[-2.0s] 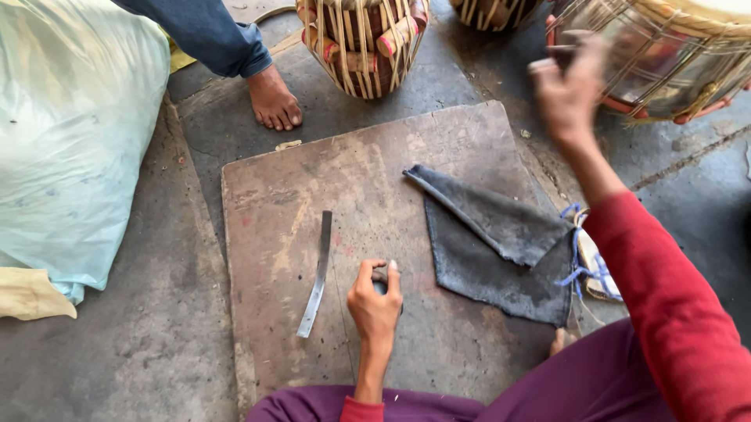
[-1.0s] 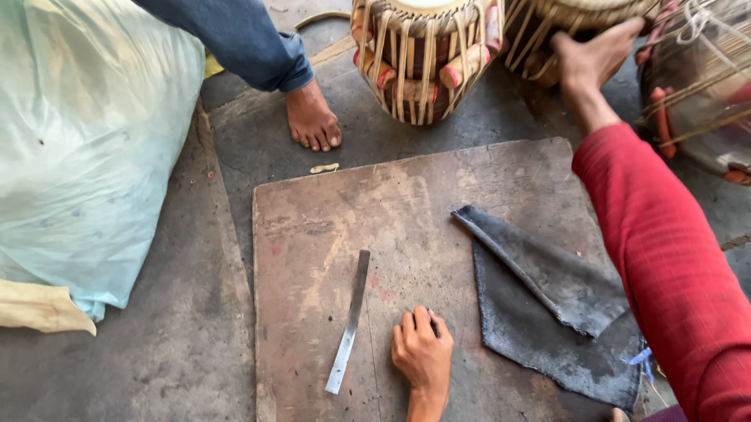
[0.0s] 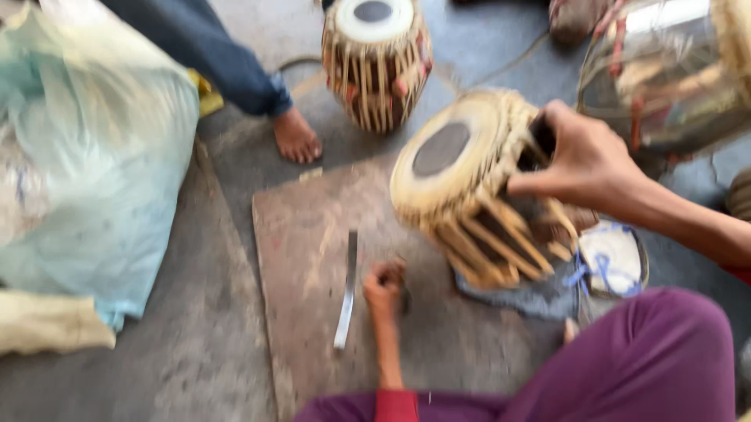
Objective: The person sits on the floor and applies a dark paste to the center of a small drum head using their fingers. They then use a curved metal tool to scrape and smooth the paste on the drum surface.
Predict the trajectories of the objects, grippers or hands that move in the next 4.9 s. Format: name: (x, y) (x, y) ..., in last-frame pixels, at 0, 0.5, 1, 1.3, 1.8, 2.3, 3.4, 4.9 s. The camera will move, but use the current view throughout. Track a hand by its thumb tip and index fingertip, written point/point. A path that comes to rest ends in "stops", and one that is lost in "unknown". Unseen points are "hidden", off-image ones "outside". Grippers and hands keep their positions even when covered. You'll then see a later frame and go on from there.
small tabla drum with dark body and braided rim: (483, 188) (480, 378) (502, 370) (508, 374) (503, 367) (506, 364) (535, 387) (490, 392)
smooth black polishing stone: (392, 285) (354, 401) (390, 390) (394, 394) (391, 389) (391, 389) outside hidden
left hand: (407, 259)/(396, 266) outside/(369, 377) (432, 385)/(396, 352) (434, 390)/(399, 363) (431, 385)/(398, 364) (436, 386)/(400, 358) outside (402, 292)/(401, 307)
right hand: (512, 182)/(539, 140) outside/(563, 358) outside/(619, 381) outside outside outside outside (557, 376)/(535, 326)

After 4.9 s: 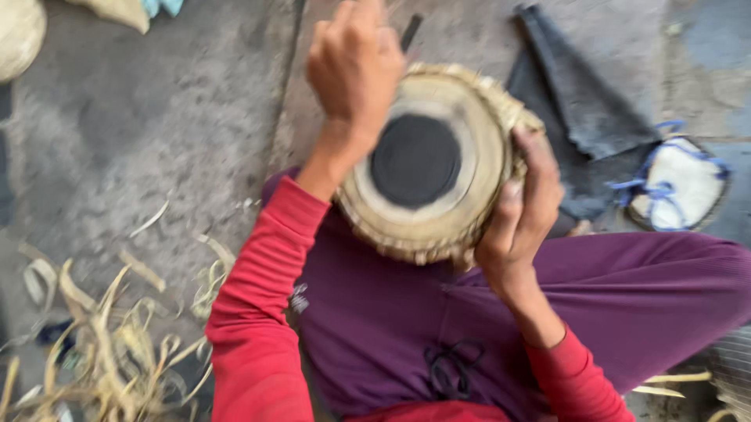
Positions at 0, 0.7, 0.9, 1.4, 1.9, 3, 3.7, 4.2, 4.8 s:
small tabla drum with dark body and braided rim: (432, 164) (418, 141) (428, 162) (422, 162) (417, 159) (413, 160) (397, 156) (426, 161) (423, 152)
left hand: (395, 3)/(385, 23) (462, 97)/(463, 87) (432, 51)/(428, 42) (415, 36)/(407, 27) (383, 48)/(386, 54) (386, 76)/(375, 78) (428, 91)/(419, 99) (433, 52)/(428, 62) (469, 103)/(466, 114)
right hand: (507, 179)/(520, 132) (510, 178)/(530, 153) (515, 182)/(531, 152) (504, 185)/(523, 153) (491, 170)/(508, 148) (497, 176)/(510, 155) (491, 177)/(501, 157) (513, 177)/(525, 161) (529, 185)/(534, 164)

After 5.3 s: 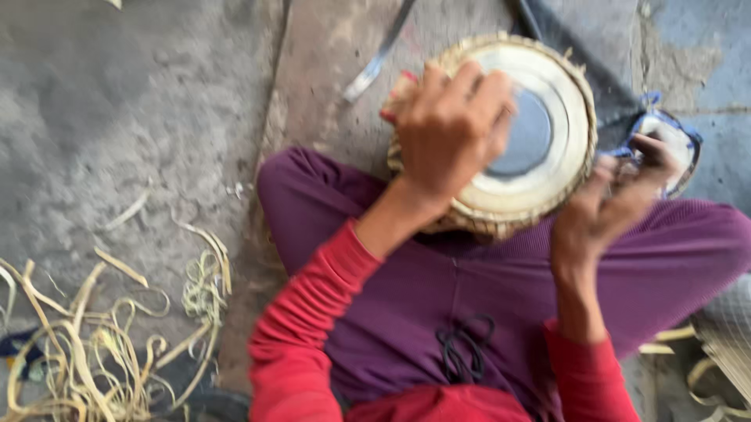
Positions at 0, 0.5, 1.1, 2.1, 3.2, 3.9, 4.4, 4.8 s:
small tabla drum with dark body and braided rim: (499, 135) (490, 147) (490, 156) (493, 144) (486, 157) (498, 143) stops
smooth black polishing stone: hidden (542, 112) hidden hidden (623, 62) (462, 326) stops
left hand: (493, 110)/(480, 112) (456, 68)/(444, 29) (453, 71)/(454, 50) (433, 69)/(447, 52) (421, 87)/(421, 74) (440, 146)/(484, 129) (434, 146)/(457, 127) (523, 174)/(506, 92)
right hand: (602, 142)/(627, 122) (543, 70)/(591, 20) (496, 63)/(518, 20) (407, 226)/(398, 205) (619, 101)/(630, 82) (455, 326)/(456, 302) (453, 322)/(455, 298) (448, 320)/(451, 298)

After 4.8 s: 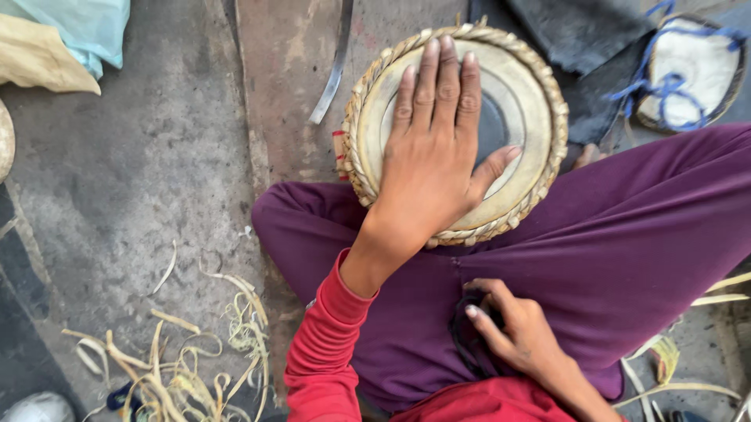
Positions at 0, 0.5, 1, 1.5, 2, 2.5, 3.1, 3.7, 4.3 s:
small tabla drum with dark body and braided rim: (455, 137) (450, 144) (450, 144) (450, 144) (450, 144) (456, 139) (470, 145) (468, 145) (459, 147)
smooth black polishing stone: (487, 314) (486, 307) (484, 299) (487, 300) (488, 303) (496, 207) (413, 23) (411, 26) hidden
left hand: (502, 154)/(457, 71) (514, 281)/(516, 206) (504, 268)/(468, 200) (485, 267)/(427, 197) (438, 275)/(395, 195) (359, 100)/(331, 53) (378, 88)/(379, 54) (367, 94)/(369, 65) (365, 104)/(356, 99)
right hand: (476, 310)/(475, 286) (470, 304)/(470, 268) (476, 301)/(474, 276) (476, 301)/(475, 279) (474, 298)/(473, 277) (546, 211)/(497, 149) (398, 69)/(389, 47) (388, 105)/(382, 84) (388, 106)/(387, 84)

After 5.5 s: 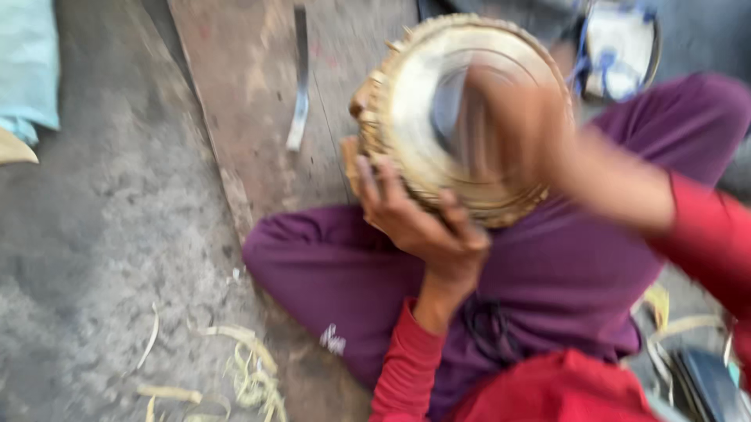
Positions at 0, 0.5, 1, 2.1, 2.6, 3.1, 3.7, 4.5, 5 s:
small tabla drum with dark body and braided rim: (464, 123) (489, 106) (481, 125) (459, 138) (466, 140) stops
dark grey cloth: (528, 14) hidden hidden (531, 39) (537, 24) (543, 10) stops
left hand: (446, 187)/(378, 154) (477, 171)/(416, 138) (481, 183)/(410, 160) (527, 120)/(476, 32) (523, 133)/(473, 48) unknown

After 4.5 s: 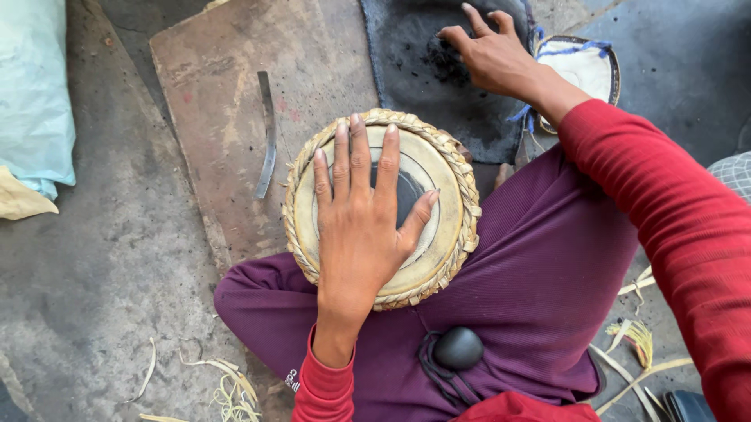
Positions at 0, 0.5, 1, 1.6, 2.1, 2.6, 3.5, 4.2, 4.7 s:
right hand: (466, 55)/(433, 24) (465, 54)/(460, 41) (465, 37)/(455, 14) (457, 72)/(453, 59) (474, 35)/(462, 10) (465, 60)/(447, 32) (454, 24)/outside (461, 64)/(436, 43) (462, 49)/(451, 33)

